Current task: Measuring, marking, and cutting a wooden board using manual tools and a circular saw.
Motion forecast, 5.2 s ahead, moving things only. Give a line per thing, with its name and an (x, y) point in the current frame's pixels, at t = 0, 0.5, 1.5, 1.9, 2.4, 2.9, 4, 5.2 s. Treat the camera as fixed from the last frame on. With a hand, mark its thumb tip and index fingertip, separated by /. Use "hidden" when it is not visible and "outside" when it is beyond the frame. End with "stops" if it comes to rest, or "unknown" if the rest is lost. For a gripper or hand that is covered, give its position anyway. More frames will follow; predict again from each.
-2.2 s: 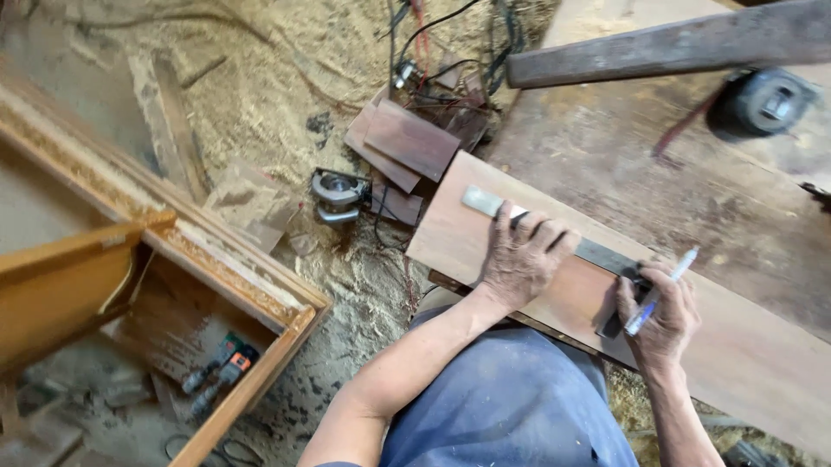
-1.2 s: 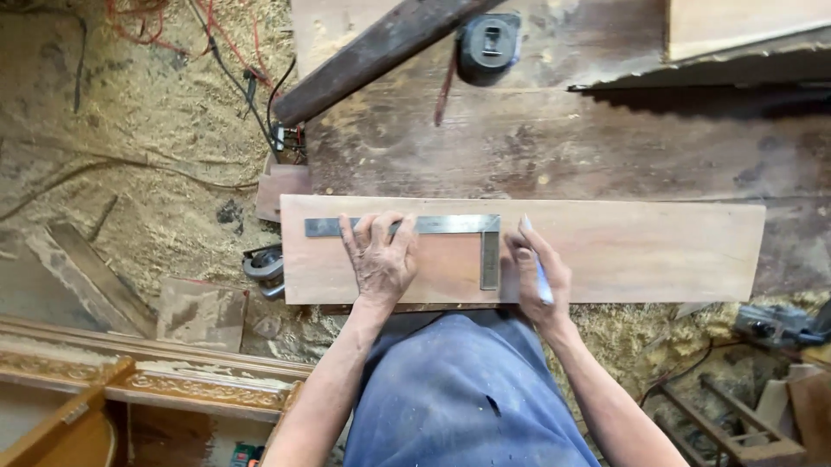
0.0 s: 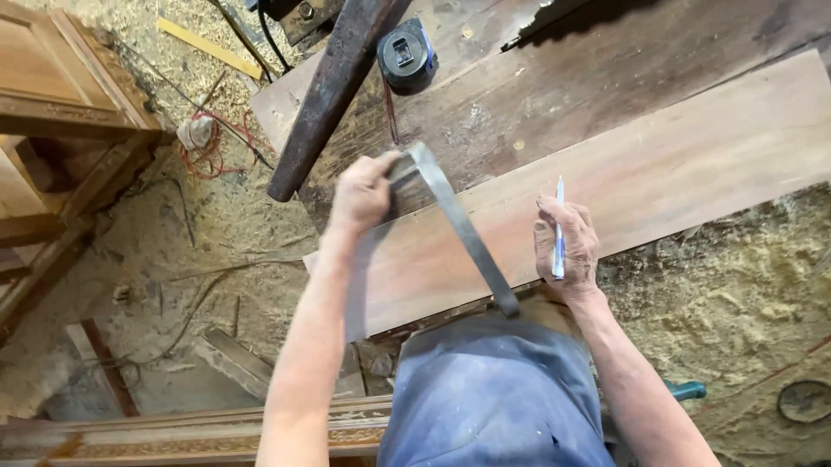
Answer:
steel try square: (452, 210) (490, 239) (491, 241) (491, 241) (494, 240) (467, 234) (530, 89) (530, 89)
white and blue pen: (560, 230) (551, 230) (504, 219) (510, 238) (624, 310) (587, 249) (658, 195) (544, 221)
black and blue tape measure: (406, 57) (406, 57) (406, 57) (406, 57) (406, 57) (406, 57) (498, 206) (288, 331)
left hand: (382, 181)/(400, 160) (449, 200)/(443, 177) (450, 199)/(445, 179) (451, 198)/(447, 179) (446, 197)/(440, 179) (412, 254)/(397, 230) (503, 233)/(511, 183) (299, 315)/(295, 318)
right hand: (535, 221)/(538, 204) (527, 218)/(533, 202) (487, 207)/(482, 196) (496, 231)/(496, 232) (595, 301)/(584, 284) (562, 254)/(572, 237) (599, 228)/(613, 205) (512, 235)/(524, 230)

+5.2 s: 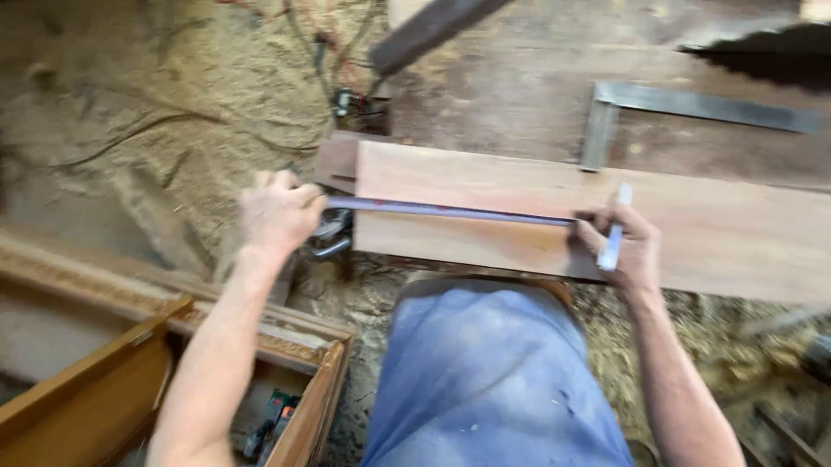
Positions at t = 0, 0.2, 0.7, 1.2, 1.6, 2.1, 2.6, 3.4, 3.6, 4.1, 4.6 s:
white and blue pen: (615, 230) (618, 231) (613, 231) (822, 252) (822, 252) (820, 253) (829, 258) (827, 261) (829, 262) outside outside
black and blue tape measure: (301, 208) (311, 208) (309, 203) (490, 211) (495, 212) (498, 209) (507, 211) stops
left hand: (322, 198)/(316, 199) (332, 195)/(321, 195) (333, 195)/(321, 192) (511, 209)/(490, 209) (508, 207)/(493, 209) (512, 207)/(495, 206) (520, 209)/(503, 206) (516, 211)/(505, 212) stops
right hand: (576, 227)/(591, 229) (581, 227)/(602, 237) (577, 228)/(595, 237) (790, 245)/(802, 241) (784, 238)/(803, 246) (790, 239)/(803, 250) (799, 243)/(813, 252) (796, 244)/(811, 254) (827, 244)/outside outside (825, 249)/(820, 246)

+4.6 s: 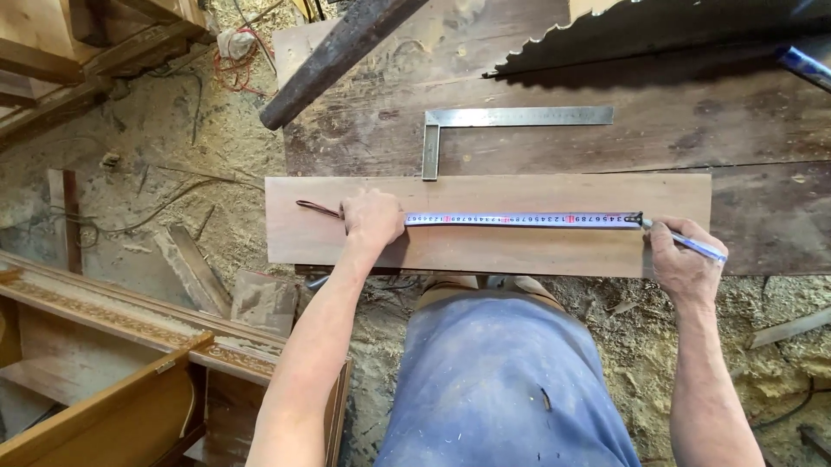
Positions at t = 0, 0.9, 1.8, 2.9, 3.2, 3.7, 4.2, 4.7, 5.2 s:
steel try square: (496, 117) (496, 117) (496, 117) (523, 120) (448, 101) (507, 92) (597, 232) (620, 235) (620, 236)
white and blue pen: (688, 243) (687, 241) (722, 269) (693, 289) (691, 287) (696, 287) (691, 283) stops
black and blue tape measure: (380, 218) (382, 216) (337, 199) (348, 102) stops
left hand: (386, 218)/(384, 222) (386, 219)/(385, 220) (348, 182)/(351, 181) (470, 106)/(467, 86) (389, 122)/(384, 112) (439, 104)/(437, 93) (601, 173)/(605, 157) stops
right hand: (656, 222)/(656, 220) (657, 222)/(657, 223) (698, 246)/(711, 242) (668, 268)/(682, 268) (674, 266)/(686, 266) stops

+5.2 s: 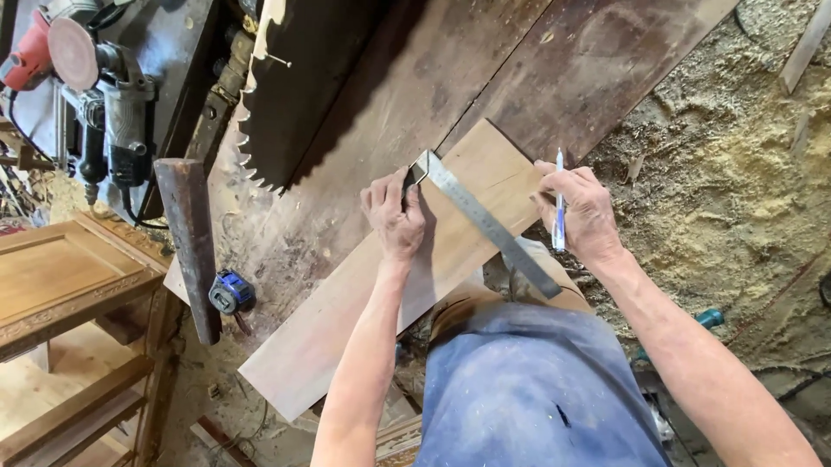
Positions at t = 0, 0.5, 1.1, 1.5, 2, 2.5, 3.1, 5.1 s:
long light wooden board: (400, 269) (400, 269) (400, 269) (400, 269) (400, 269) (400, 269) (417, 266) (303, 344)
steel try square: (475, 211) (476, 212) (471, 212) (472, 213) (466, 216) (468, 204) (425, 97) hidden
white and blue pen: (560, 201) (558, 201) (558, 203) (558, 204) (458, 188) (575, 230) (492, 79) hidden
grey circular saw: (387, 366) (387, 366) (387, 366) (387, 366) (387, 366) (387, 366) (387, 366) (401, 378)
left hand: (413, 186)/(406, 169) (411, 187)/(405, 171) (409, 188)/(403, 171) (409, 188)/(404, 171) (407, 191)/(401, 172) (401, 185)/(395, 166) (350, 350)/(325, 336) (409, 376)/(416, 373)
right hand: (536, 194)/(541, 193) (535, 196)/(537, 194) (536, 196)/(537, 193) (535, 195)/(534, 192) (431, 178)/(426, 169) (536, 217)/(536, 211) (516, 184)/(531, 150) (268, 363)/(254, 339)

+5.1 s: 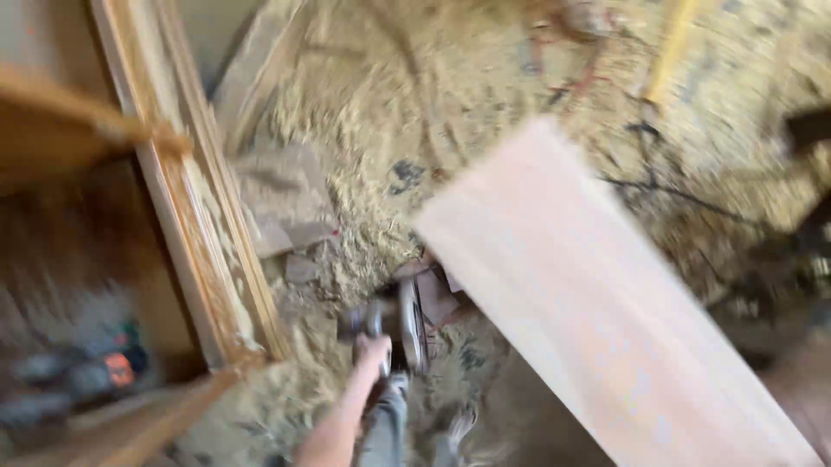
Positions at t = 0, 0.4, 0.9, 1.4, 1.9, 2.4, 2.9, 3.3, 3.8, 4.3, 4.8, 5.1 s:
long light wooden board: (636, 350) (674, 432) (693, 446) (708, 466) (689, 454) (696, 463) (671, 444) (666, 441) (669, 442) (684, 456) stops
grey circular saw: (387, 331) outside outside outside outside outside outside outside outside outside outside outside
left hand: (386, 343)/(380, 344) outside outside outside outside outside outside outside outside outside outside outside
right hand: (757, 401)/(787, 368) outside outside outside outside/(824, 465) outside (743, 466)/(778, 464) (738, 462)/(769, 454) (737, 464)/(776, 450) outside/(815, 465) outside outside/(809, 466)

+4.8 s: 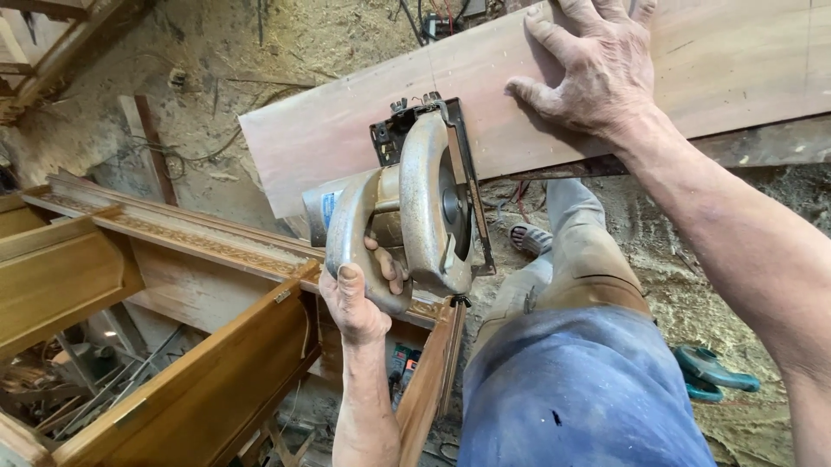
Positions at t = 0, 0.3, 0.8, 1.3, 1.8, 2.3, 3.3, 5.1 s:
long light wooden board: (558, 84) (561, 81) (566, 77) (586, 78) (701, 36) (713, 127) (558, 84) hidden
grey circular saw: (400, 208) (398, 197) (392, 171) (389, 139) (365, 71) (369, 272) (387, 338) (390, 267)
left hand: (350, 269)/(374, 244) (345, 256)/(371, 234) (337, 228)/(364, 210) (320, 188)/(353, 175) (282, 101)/(315, 94) (315, 288)/(334, 278) (344, 345)/(363, 339) (356, 318)/(378, 292)
right hand: (512, 88)/(532, 18) (511, 90)/(530, 24) (508, 91)/(530, 25) (505, 91)/(529, 20) (515, 93)/(534, 25) (580, 141)/(652, 22) (565, 122)/(579, 17) unknown

